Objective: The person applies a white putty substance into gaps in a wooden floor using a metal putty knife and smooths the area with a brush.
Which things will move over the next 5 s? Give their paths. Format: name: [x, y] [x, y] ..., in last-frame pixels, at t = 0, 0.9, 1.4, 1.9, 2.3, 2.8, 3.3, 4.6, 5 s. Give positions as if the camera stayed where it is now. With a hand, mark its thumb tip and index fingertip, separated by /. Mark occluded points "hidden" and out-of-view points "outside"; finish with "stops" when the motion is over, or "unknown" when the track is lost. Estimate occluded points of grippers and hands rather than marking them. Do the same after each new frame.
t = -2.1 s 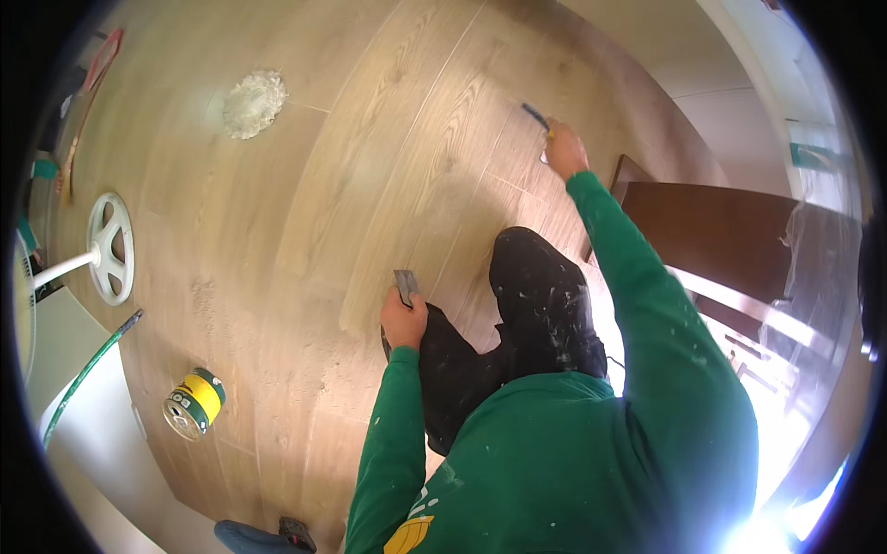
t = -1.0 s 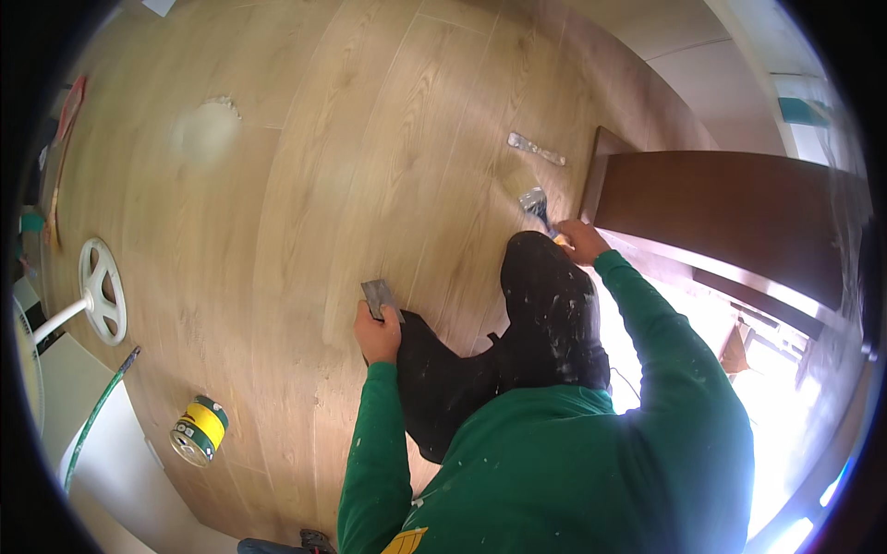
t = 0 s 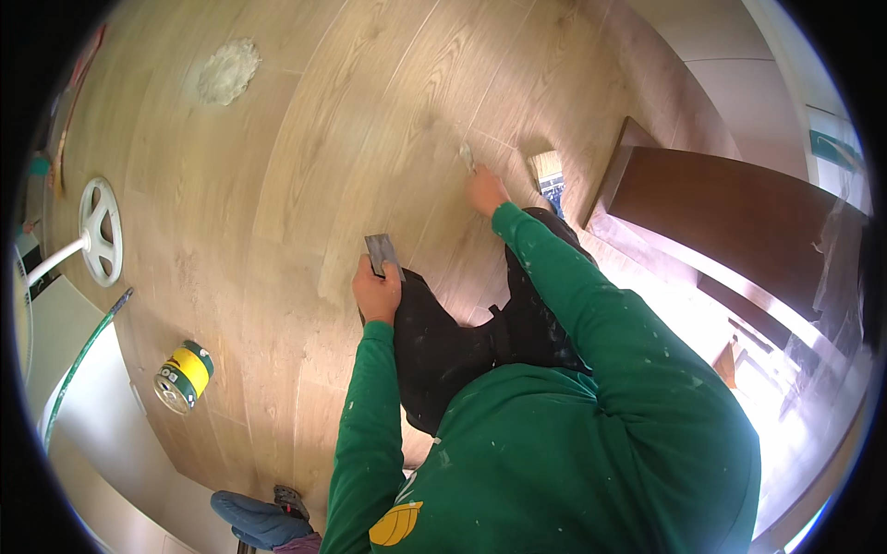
paintbrush with blue and yellow handle: [550, 183] [550, 183] [550, 183] [550, 183] [550, 183] [550, 183] [550, 183] [422, 182] [558, 48]
flat rectangular metal scraper blade: [383, 255] [300, 169] [298, 165] [300, 168] [308, 175] [301, 160] [305, 164] [388, 323] [445, 298]
narrow putty-covered knife: [470, 163] [497, 117] [447, 221] [464, 189] [425, 293] [445, 236] [597, 199] [599, 208] [599, 208]
left hand: [386, 261]/[378, 269] [296, 178]/[295, 186] [296, 175]/[294, 184] [297, 172]/[294, 179] [288, 175]/[289, 176] [298, 171]/[295, 180] [301, 174]/[298, 184] [383, 337]/[380, 331] [433, 306]/[431, 304]
right hand: [471, 171]/[474, 171] [497, 119]/[494, 124] [440, 234]/[445, 237] [461, 188]/[468, 191] [423, 294]/[429, 297] [451, 266]/[451, 259] [563, 219]/[575, 212] [443, 205]/[441, 185] [569, 66]/[561, 55]

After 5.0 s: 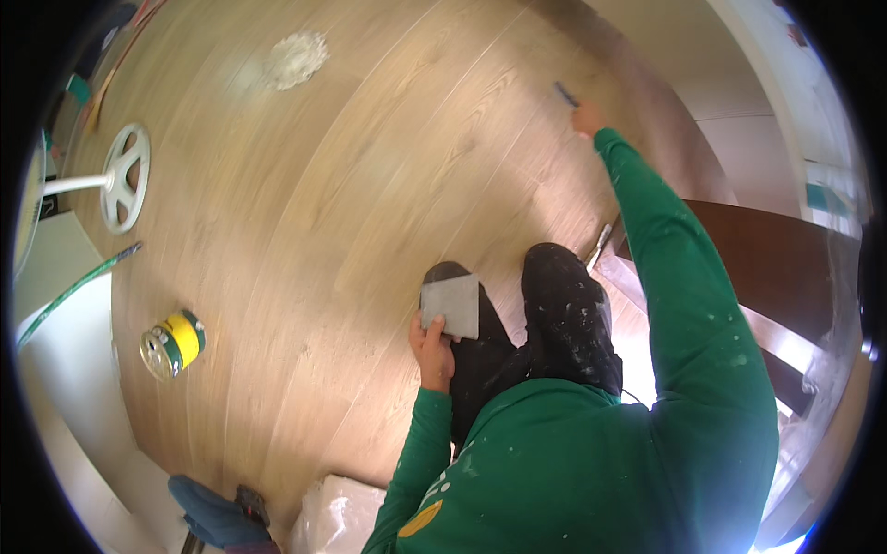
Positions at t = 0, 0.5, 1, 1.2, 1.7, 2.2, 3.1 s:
paintbrush with blue and yellow handle: [567, 96] [444, 113] [360, 215] [450, 72] [327, 209] [468, 207] [643, 367]
flat rectangular metal scraper blade: [450, 306] [447, 313] [451, 313] [457, 307] [452, 310] [435, 271] [587, 363]
left hand: [439, 313]/[436, 311] [434, 319]/[429, 309] [437, 318]/[435, 310] [441, 313]/[441, 307] [438, 317]/[437, 306] [437, 293]/[438, 286] [602, 346]/[608, 313]
right hand: [575, 111]/[569, 102] [467, 133]/[461, 123] [392, 221]/[386, 211] [457, 86]/[462, 83] [354, 222]/[352, 217] [486, 250]/[474, 235] [624, 404]/[616, 390]

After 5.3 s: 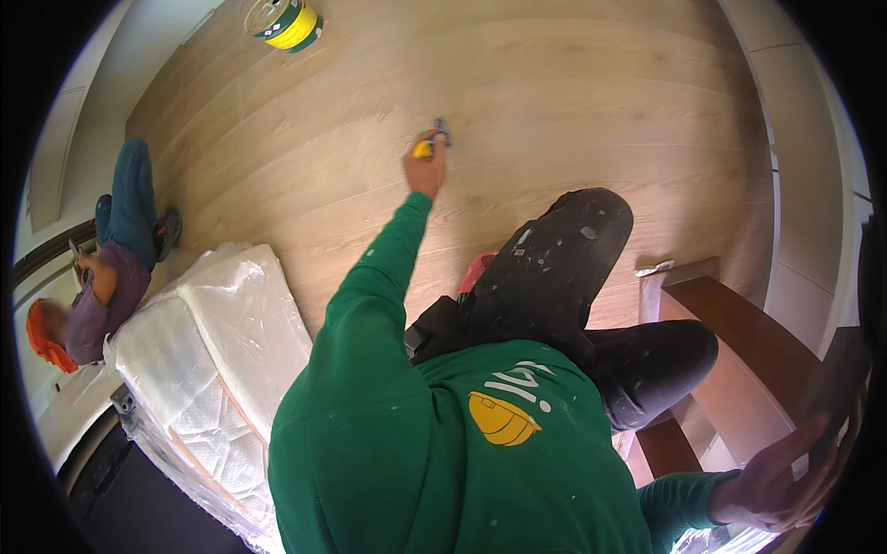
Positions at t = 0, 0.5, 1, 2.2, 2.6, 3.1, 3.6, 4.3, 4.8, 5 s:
paintbrush with blue and yellow handle: [439, 134] [402, 152] [392, 178] [507, 127] [572, 126] [534, 85] [438, 96] [419, 79] [426, 67] [430, 66]
flat rectangular metal scraper blade: hidden hidden hidden [832, 363] [837, 355] [830, 354] [832, 373] [701, 299] [680, 279] [669, 291]
left hand: [455, 142]/[453, 138] [420, 161]/[417, 154] [407, 186]/[406, 180] [501, 132]/[498, 126] [557, 129]/[551, 122] [535, 91]/[528, 86] [446, 98]/[439, 92] [428, 79]/[425, 76] [425, 69]/[421, 67] [437, 71]/[435, 67]

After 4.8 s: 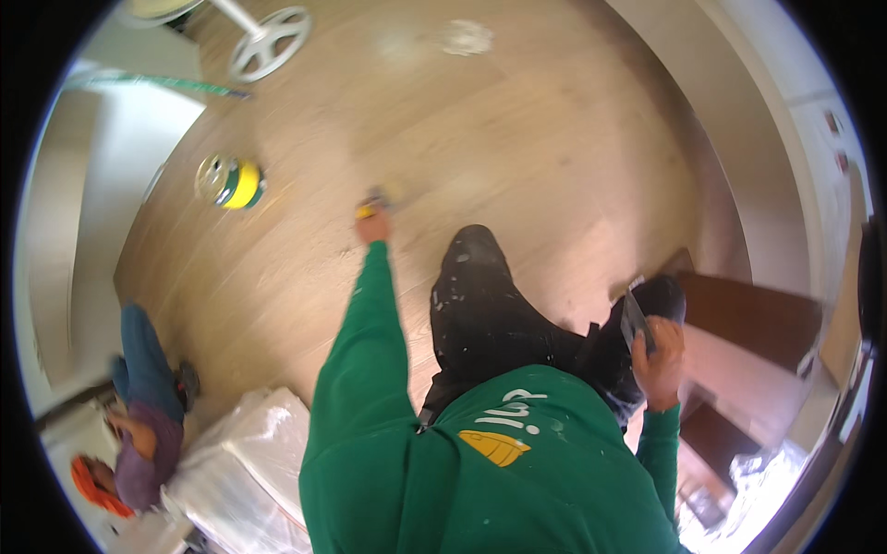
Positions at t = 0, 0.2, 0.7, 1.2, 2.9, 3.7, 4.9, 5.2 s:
paintbrush with blue and yellow handle: [377, 199] [379, 202] [374, 219] [411, 217] [387, 193] [368, 186] stops
flat rectangular metal scraper blade: [636, 321] [634, 331] [622, 360] [601, 351] [547, 140] [448, 156] [423, 174] [416, 164]
left hand: [377, 203]/[373, 200] [386, 205]/[384, 201] [382, 216]/[378, 215] [435, 218]/[432, 221] [385, 205]/[384, 199] [398, 197]/[384, 188] stops
right hand: [640, 334]/[643, 325] [640, 343]/[642, 335] [642, 356]/[641, 352] [624, 350]/[625, 351] [550, 140]/[548, 138] [455, 147]/[459, 143] [423, 173]/[428, 160] [419, 167]/[424, 152]

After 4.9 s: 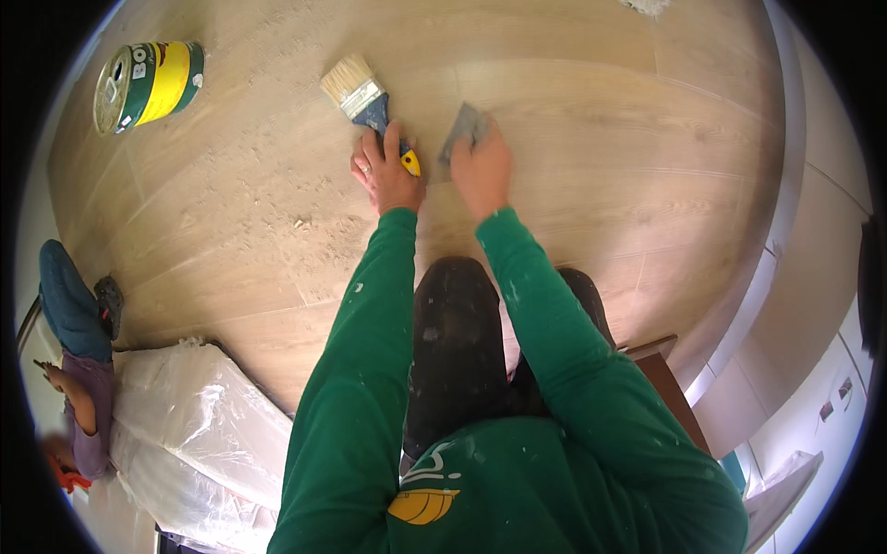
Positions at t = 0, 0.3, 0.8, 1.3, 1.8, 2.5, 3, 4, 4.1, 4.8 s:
paintbrush with blue and yellow handle: [369, 107] [367, 100] [370, 103] [363, 107] [369, 110] [354, 111] [355, 108] [598, 94] [556, 80] [380, 32]
flat rectangular metal scraper blade: [464, 133] [461, 108] [464, 117] [422, 133] [631, 164] [572, 123] [574, 104] [675, 54] [678, 56] [668, 57]
left hand: [413, 141]/[396, 120] [415, 143]/[398, 121] [414, 143]/[397, 120] [408, 145]/[385, 121] [403, 142]/[387, 122] [394, 141]/[376, 122] [395, 141]/[376, 124] [575, 113]/[573, 103] [551, 101]/[548, 94] [371, 44]/[367, 41]
right hand: [467, 135]/[483, 110] [465, 120]/[484, 93] [462, 124]/[468, 99] [425, 144]/[425, 125] [633, 165]/[631, 154] [582, 122]/[584, 106] [592, 100]/[595, 86] [676, 54]/[689, 73] [678, 56]/[691, 75] [669, 54]/[683, 76]

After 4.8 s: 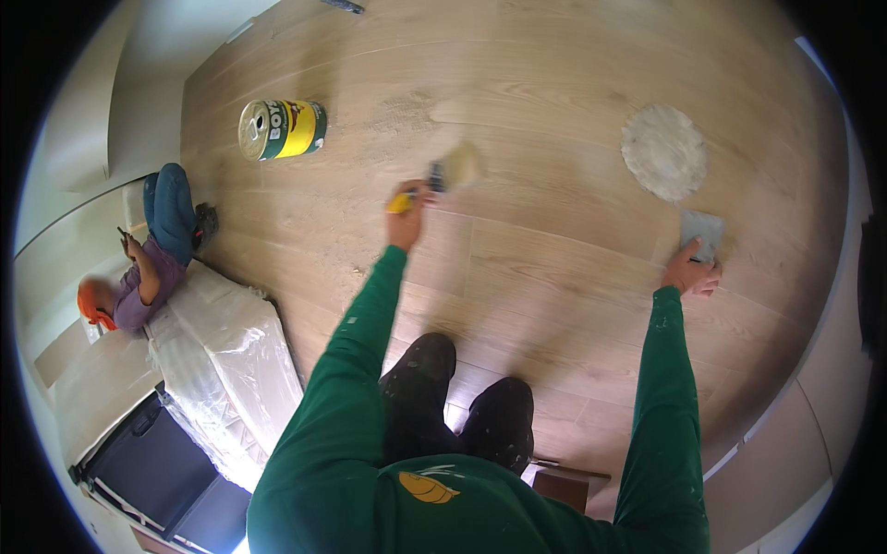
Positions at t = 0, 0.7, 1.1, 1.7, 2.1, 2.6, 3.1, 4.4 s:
paintbrush with blue and yellow handle: [435, 179] [406, 119] [525, 106] [509, 53] [632, 50] [436, 7] outside [452, 60]
flat rectangular metal scraper blade: [700, 237] [692, 240] [690, 240] [693, 244] [691, 246] [696, 252] [695, 254] [688, 215]
left hand: [425, 189]/[426, 182] [410, 127]/[411, 124] [515, 113]/[515, 108] [497, 53]/[496, 50] [612, 56]/[614, 46] [439, 5]/[438, 5] outside [454, 86]/[450, 74]

